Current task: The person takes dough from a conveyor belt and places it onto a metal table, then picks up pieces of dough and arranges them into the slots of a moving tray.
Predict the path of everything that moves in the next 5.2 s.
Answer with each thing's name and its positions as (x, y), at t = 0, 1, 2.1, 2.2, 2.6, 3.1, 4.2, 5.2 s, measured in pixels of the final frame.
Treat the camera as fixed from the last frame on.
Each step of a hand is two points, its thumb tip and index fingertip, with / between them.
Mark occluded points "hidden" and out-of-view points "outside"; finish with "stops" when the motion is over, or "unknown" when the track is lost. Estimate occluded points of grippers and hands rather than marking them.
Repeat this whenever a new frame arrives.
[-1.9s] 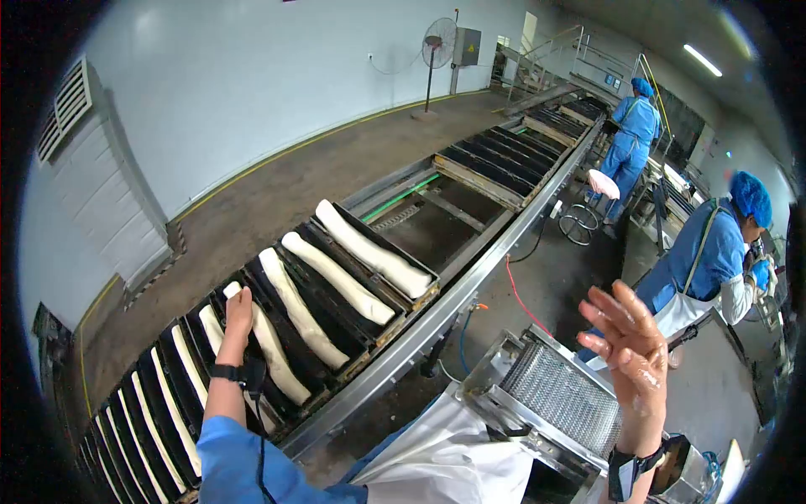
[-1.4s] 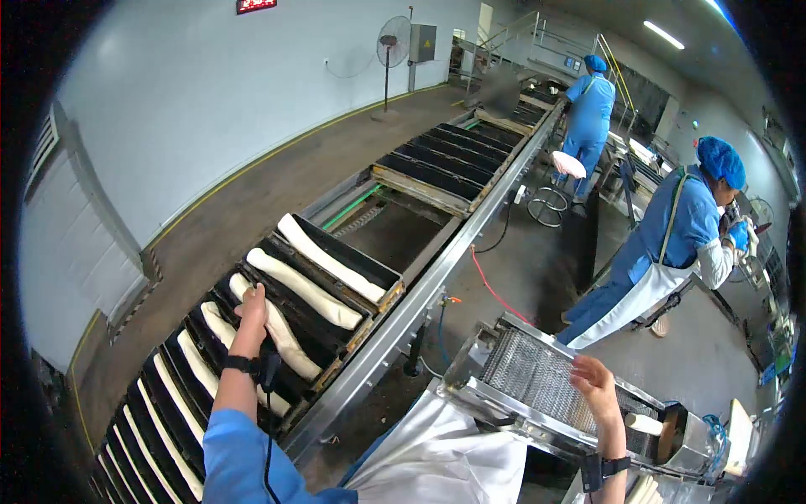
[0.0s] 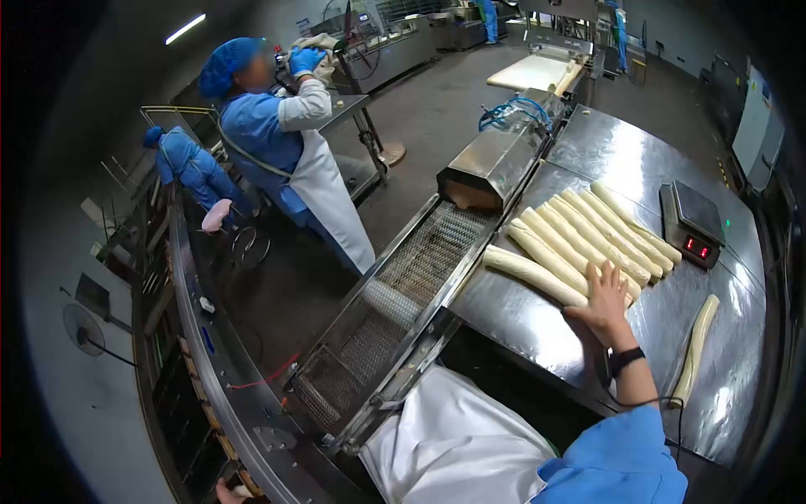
bunch of three dough logs: (557, 262) (544, 274) (178, 455) stops
long pale dough log: hidden (435, 220) (435, 220) (435, 220) (392, 231) (188, 353) (233, 456) (233, 456)
left hand: (223, 482)/(219, 483) (285, 470)/(274, 456) (255, 434)/(252, 427) (254, 431)/(251, 423) (215, 434)/(206, 430) (211, 470)/(211, 488) (183, 417)/(184, 439) (196, 477)/(198, 482)
right hand: (570, 312)/(592, 264) (570, 355)/(574, 314) (184, 350)/(170, 335) (264, 329)/(248, 314) (301, 287)/(297, 278) (135, 262)/(133, 239) (352, 190)/(365, 193) (234, 254)/(230, 252)

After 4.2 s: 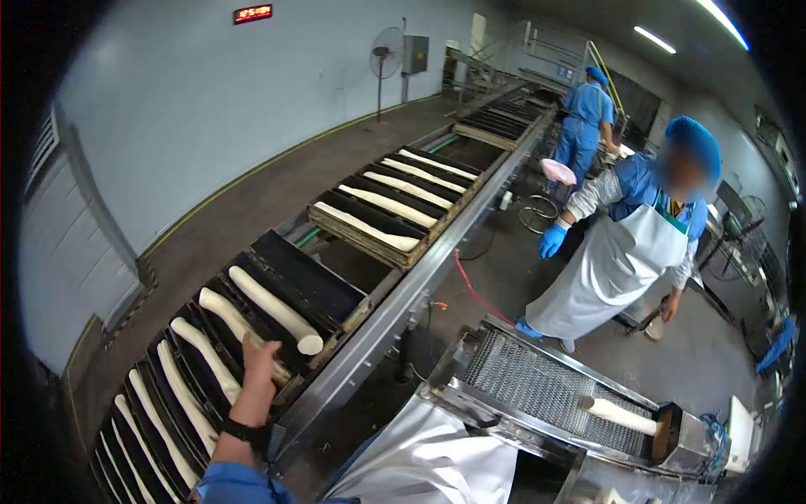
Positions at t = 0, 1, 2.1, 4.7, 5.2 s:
left hand: (278, 343)/(252, 332) (220, 318)/(216, 317) (262, 285)/(254, 273) unknown
right hand: (622, 502)/(619, 501) (534, 311)/(534, 297) (582, 323)/(586, 306) unknown

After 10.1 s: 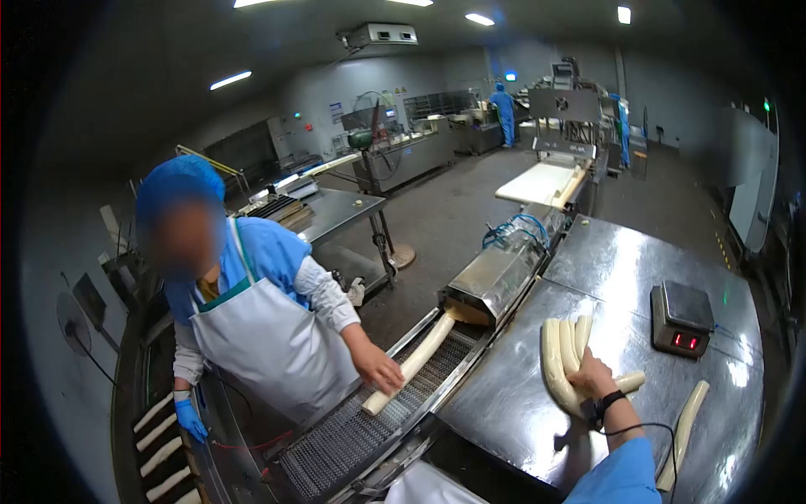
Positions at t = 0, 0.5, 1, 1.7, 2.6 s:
curved pale dough log: hidden (589, 381) (589, 381) (548, 344) (547, 345)

